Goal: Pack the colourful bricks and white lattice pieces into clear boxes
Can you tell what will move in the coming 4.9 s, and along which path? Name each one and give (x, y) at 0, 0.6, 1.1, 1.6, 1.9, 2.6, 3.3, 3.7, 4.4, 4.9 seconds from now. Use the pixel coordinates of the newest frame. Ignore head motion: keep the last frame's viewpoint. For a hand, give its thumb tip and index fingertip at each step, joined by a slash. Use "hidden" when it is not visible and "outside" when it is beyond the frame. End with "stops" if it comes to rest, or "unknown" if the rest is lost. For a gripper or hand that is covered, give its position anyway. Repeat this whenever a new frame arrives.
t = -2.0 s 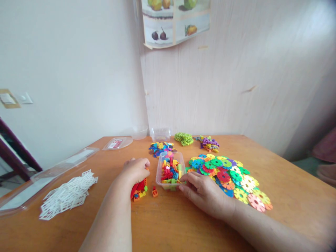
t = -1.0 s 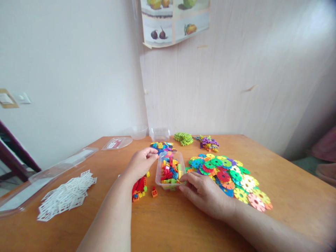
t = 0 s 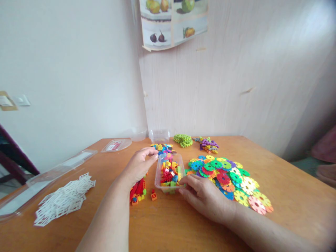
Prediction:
small yellow brick: hidden hidden hidden hidden hidden hidden hidden (148, 159) (183, 168) (182, 168)
left hand: (156, 155)/(159, 154) (146, 174)/(148, 173) (154, 158)/(154, 158) (146, 171)/(147, 170) (144, 174)/(146, 173) (153, 158)/(152, 155) (139, 172)/(139, 169) (149, 155)/(151, 155) (185, 168)/(185, 163) (183, 169)/(186, 168)
right hand: (183, 191)/(181, 191) (184, 191)/(183, 191) (184, 191)/(182, 191) (184, 191)/(182, 191) (184, 191)/(182, 191) (184, 192)/(182, 191) (184, 191)/(181, 190) (182, 195)/(181, 190) (182, 174)/(182, 168) (182, 174)/(180, 172)

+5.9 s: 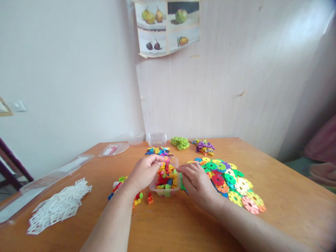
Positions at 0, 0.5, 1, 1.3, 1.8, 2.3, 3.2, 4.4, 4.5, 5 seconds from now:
orange square brick: (150, 200) (150, 200) (150, 200) (150, 200) (150, 200) (150, 200) (150, 200) (150, 200) (149, 200) (156, 176)
left hand: (163, 163)/(165, 162) (163, 173)/(169, 173) (156, 163)/(159, 164) (149, 160)/(153, 160) (149, 160)/(152, 160) (133, 152)/(135, 150) (106, 168)/(122, 169) (110, 167)/(127, 168) stops
right hand: (183, 176)/(175, 172) (182, 179)/(177, 180) (177, 191)/(177, 186) (177, 190)/(176, 189) (177, 188)/(175, 184) (166, 215)/(160, 209) (155, 209)/(157, 208) (154, 200)/(156, 202) (154, 201)/(157, 204) (158, 177)/(161, 173)

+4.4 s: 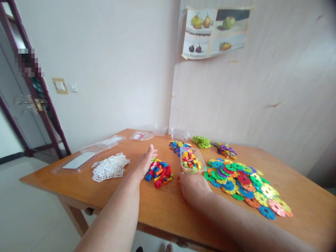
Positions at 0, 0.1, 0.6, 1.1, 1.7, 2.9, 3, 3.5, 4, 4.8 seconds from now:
orange square brick: (179, 179) (179, 179) (189, 160) hidden hidden hidden hidden hidden hidden hidden
right hand: (183, 180)/(183, 183) (183, 180)/(184, 184) (191, 162)/(192, 159) (174, 160)/(170, 157) (167, 163)/(164, 161) (180, 147)/(180, 149) (174, 152)/(173, 153) (162, 165)/(165, 163) (174, 151)/(175, 152) (166, 161)/(163, 160)

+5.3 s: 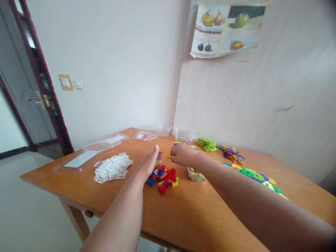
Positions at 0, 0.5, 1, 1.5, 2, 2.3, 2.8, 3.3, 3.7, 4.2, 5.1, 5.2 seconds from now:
small red brick: hidden hidden hidden hidden (163, 160) (188, 150) hidden hidden hidden hidden hidden hidden
left hand: (157, 146)/(162, 154) (153, 144)/(160, 152) (155, 146)/(158, 156) (157, 146)/(161, 155) (156, 146)/(161, 155) (156, 146)/(161, 155) (156, 146)/(161, 154) (150, 143)/(158, 150) stops
right hand: (174, 159)/(173, 157) (202, 153)/(201, 155) (179, 159)/(176, 159) (162, 167)/(157, 167) (168, 159)/(165, 161) (191, 151)/(190, 153) (178, 157)/(177, 158) (157, 165)/(162, 166) (172, 155)/(171, 156) (192, 152)/(195, 155) (169, 167)/(166, 167) (169, 165)/(166, 166)

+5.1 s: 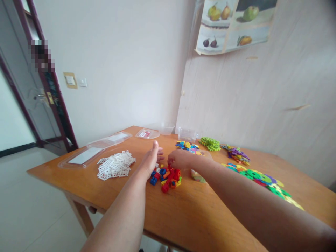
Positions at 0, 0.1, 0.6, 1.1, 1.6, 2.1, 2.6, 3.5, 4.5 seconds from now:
small red brick: (170, 167) (170, 166) (196, 148) hidden hidden hidden hidden hidden hidden
small white brick: (156, 166) (156, 166) (156, 166) (156, 166) (154, 166) (184, 148) hidden hidden hidden
left hand: (155, 142)/(164, 149) (155, 142)/(164, 149) (154, 142)/(163, 149) (149, 141)/(160, 147) (147, 140)/(158, 146) (148, 140)/(159, 148) (149, 141)/(160, 148) (151, 141)/(160, 149) (152, 142)/(161, 149)
right hand: (172, 166)/(169, 166) (172, 164)/(169, 164) (196, 149)/(196, 152) (175, 156)/(173, 156) (155, 165)/(156, 164) (184, 147)/(187, 150) (202, 156)/(197, 154) (204, 156)/(199, 155) (181, 174)/(181, 174)

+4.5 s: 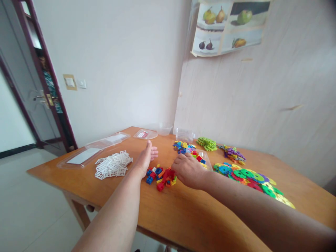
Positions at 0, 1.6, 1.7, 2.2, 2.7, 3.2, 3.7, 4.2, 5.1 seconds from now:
long red brick: (165, 178) (165, 178) (165, 178) (165, 178) (167, 174) (195, 156) hidden hidden hidden
flat red brick: hidden hidden hidden hidden hidden hidden hidden (163, 171) (192, 152)
right hand: (176, 173)/(177, 173) (205, 165)/(203, 170) (202, 163)/(198, 167) (170, 175)/(169, 174) (171, 174)/(173, 174) (199, 159)/(198, 159) (187, 165)/(185, 165) (157, 175)/(164, 171) (187, 152)/(188, 155)

